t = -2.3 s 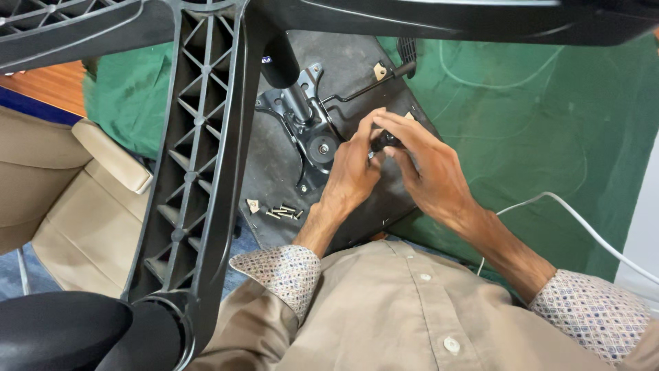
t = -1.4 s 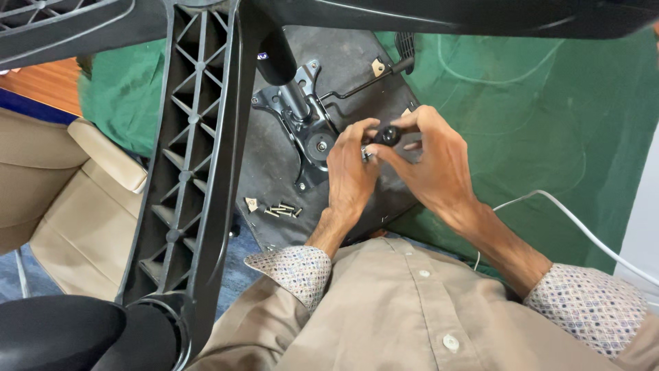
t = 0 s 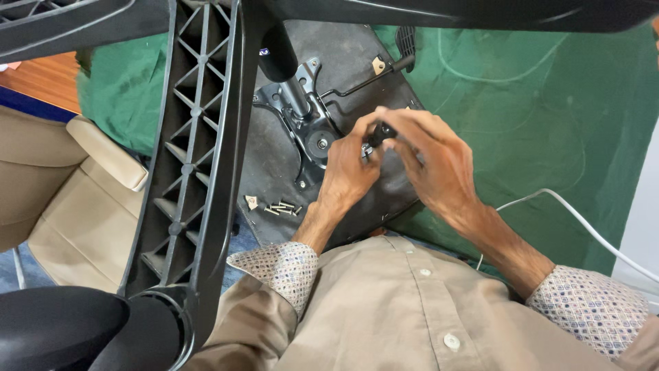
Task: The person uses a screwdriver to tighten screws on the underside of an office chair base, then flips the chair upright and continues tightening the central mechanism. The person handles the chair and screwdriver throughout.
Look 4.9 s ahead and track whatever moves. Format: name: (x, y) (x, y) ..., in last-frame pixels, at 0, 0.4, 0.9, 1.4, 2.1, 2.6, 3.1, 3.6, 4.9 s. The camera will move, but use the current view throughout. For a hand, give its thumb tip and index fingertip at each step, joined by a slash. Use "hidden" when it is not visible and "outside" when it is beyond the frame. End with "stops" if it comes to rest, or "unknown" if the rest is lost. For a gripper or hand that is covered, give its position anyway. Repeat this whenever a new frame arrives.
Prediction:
black-handled screwdriver: (382, 132) (378, 136) (385, 142) (390, 143) (382, 133) (382, 136) (387, 133) (387, 136) (382, 143)
left hand: (381, 147)/(378, 109) (372, 149)/(371, 119) (373, 153)/(371, 122) (374, 156)/(370, 129) (375, 149)/(370, 118) (373, 153)/(376, 112) (378, 147)/(374, 111) (377, 153)/(378, 107) (379, 157)/(373, 113)
right hand: (390, 144)/(385, 109) (371, 153)/(388, 121) (374, 156)/(383, 128) (373, 151)/(394, 130) (387, 151)/(388, 114) (385, 153)/(387, 118) (387, 148)/(390, 111) (384, 152)/(389, 114) (375, 156)/(388, 129)

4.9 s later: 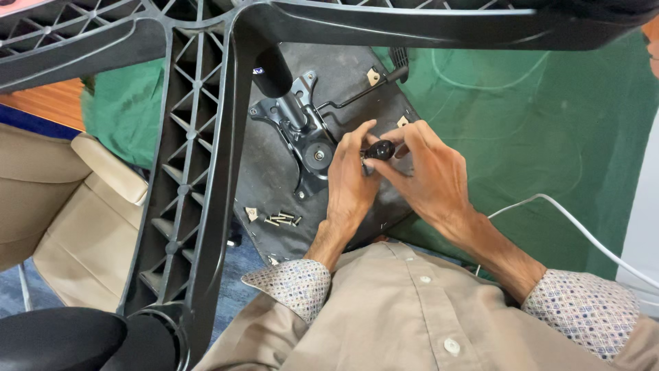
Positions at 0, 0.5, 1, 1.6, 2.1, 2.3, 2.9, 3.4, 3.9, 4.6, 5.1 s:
black-handled screwdriver: (380, 150) (380, 151) (384, 155) (388, 145) (387, 145) (383, 145) (383, 149) (383, 147) (380, 152) (388, 143) (387, 138)
left hand: (378, 163)/(370, 121) (369, 163)/(366, 119) (371, 163)/(371, 119) (376, 161)/(377, 127) (376, 163)/(379, 130) (378, 162)/(377, 117) (379, 163)/(374, 128) (381, 163)/(378, 133) (375, 167)/(374, 138) (380, 158)/(381, 124) (379, 154)/(377, 125)
right hand: (373, 164)/(384, 137) (371, 164)/(388, 136) (374, 164)/(386, 138) (376, 160)/(388, 129) (378, 160)/(390, 128) (384, 160)/(384, 126) (376, 161)/(388, 132) (376, 159)/(390, 130) (376, 163)/(389, 134) (381, 161)/(387, 123) (391, 154)/(393, 119)

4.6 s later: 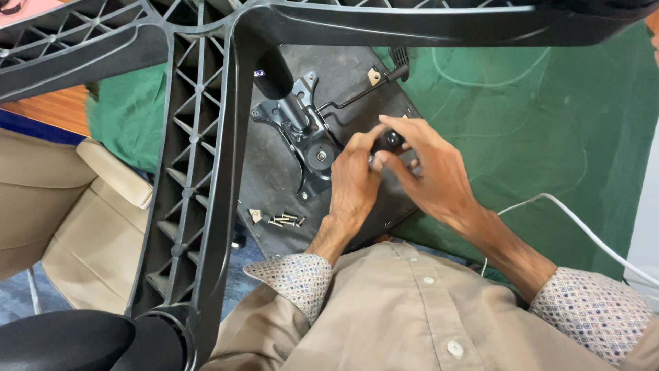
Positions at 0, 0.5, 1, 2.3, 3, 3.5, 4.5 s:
right hand: (381, 159)/(386, 122) (390, 152)/(393, 118) (392, 148)/(399, 118) (381, 155)/(393, 130) (390, 155)/(394, 122) stops

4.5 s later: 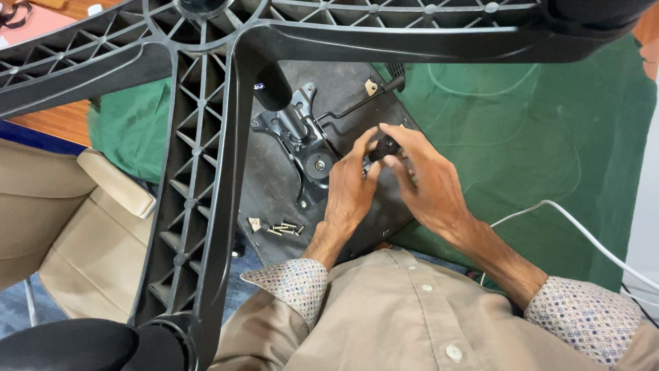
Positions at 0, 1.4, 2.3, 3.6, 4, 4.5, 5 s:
black-handled screwdriver: (384, 147) (388, 156) (394, 150) (397, 151) (397, 146) stops
round black tension knob: (319, 165) (319, 163) (330, 156) (329, 163) (333, 161) (328, 163) (325, 163)
left hand: (380, 163)/(373, 128) (339, 147)/(277, 135) (345, 161)/(333, 145) (345, 175)/(332, 145) (356, 154)/(329, 141) (341, 176)/(343, 153) (351, 154)/(315, 148)
right hand: (389, 161)/(387, 129) (377, 167)/(389, 142) (383, 160)/(388, 139) (398, 163)/(388, 130) (385, 157)/(388, 135) (392, 154)/(391, 130) (385, 157)/(389, 133)

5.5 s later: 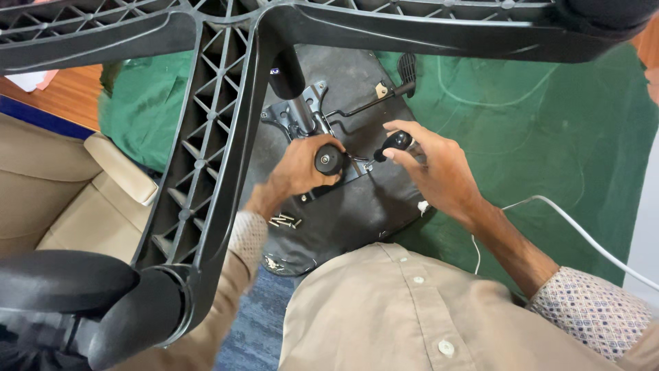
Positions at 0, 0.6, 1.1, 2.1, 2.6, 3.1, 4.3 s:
black-handled screwdriver: (394, 144) (396, 144) (393, 141) (389, 145) (383, 149) (388, 146) (397, 166)
left hand: (338, 176)/(340, 151) (349, 155)/(319, 145) (344, 180)/(338, 133) (334, 190)/(343, 147) (348, 165)/(318, 143) (354, 178)/(325, 139) (387, 177)/(397, 178)
right hand: (390, 156)/(391, 127) (391, 154)/(392, 131) (389, 153)/(390, 122) (382, 151)/(378, 126) (380, 159)/(374, 136) (381, 153)/(377, 132) (380, 171)/(403, 152)

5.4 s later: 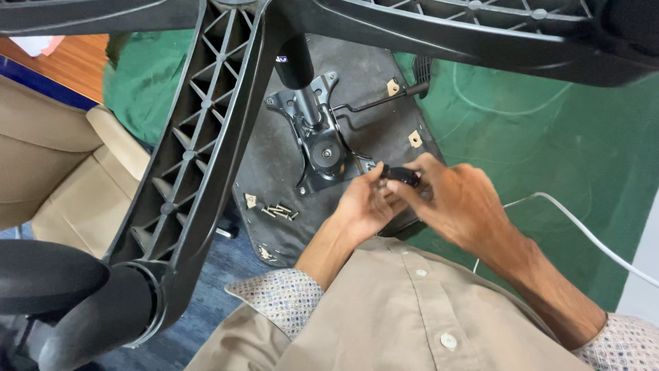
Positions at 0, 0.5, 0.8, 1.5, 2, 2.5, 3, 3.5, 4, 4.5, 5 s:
left hand: (380, 168)/(402, 175) (384, 174)/(394, 173) (386, 155)/(400, 172) (384, 167)/(397, 171) (380, 161)/(395, 168) (380, 167)/(396, 169) (374, 162)/(391, 174) (375, 167)/(385, 183) (375, 163)/(388, 182) (380, 165)/(383, 185) (364, 188)/(364, 181)
right hand: (396, 191)/(413, 173) (397, 172)/(420, 169) (397, 197)/(395, 172) (399, 180)/(417, 169) (397, 175)/(411, 171) (395, 181)/(406, 166) (399, 177)/(406, 169) (386, 200)/(401, 177) (394, 195)/(396, 170) (397, 198)/(399, 170) (408, 187)/(416, 164)

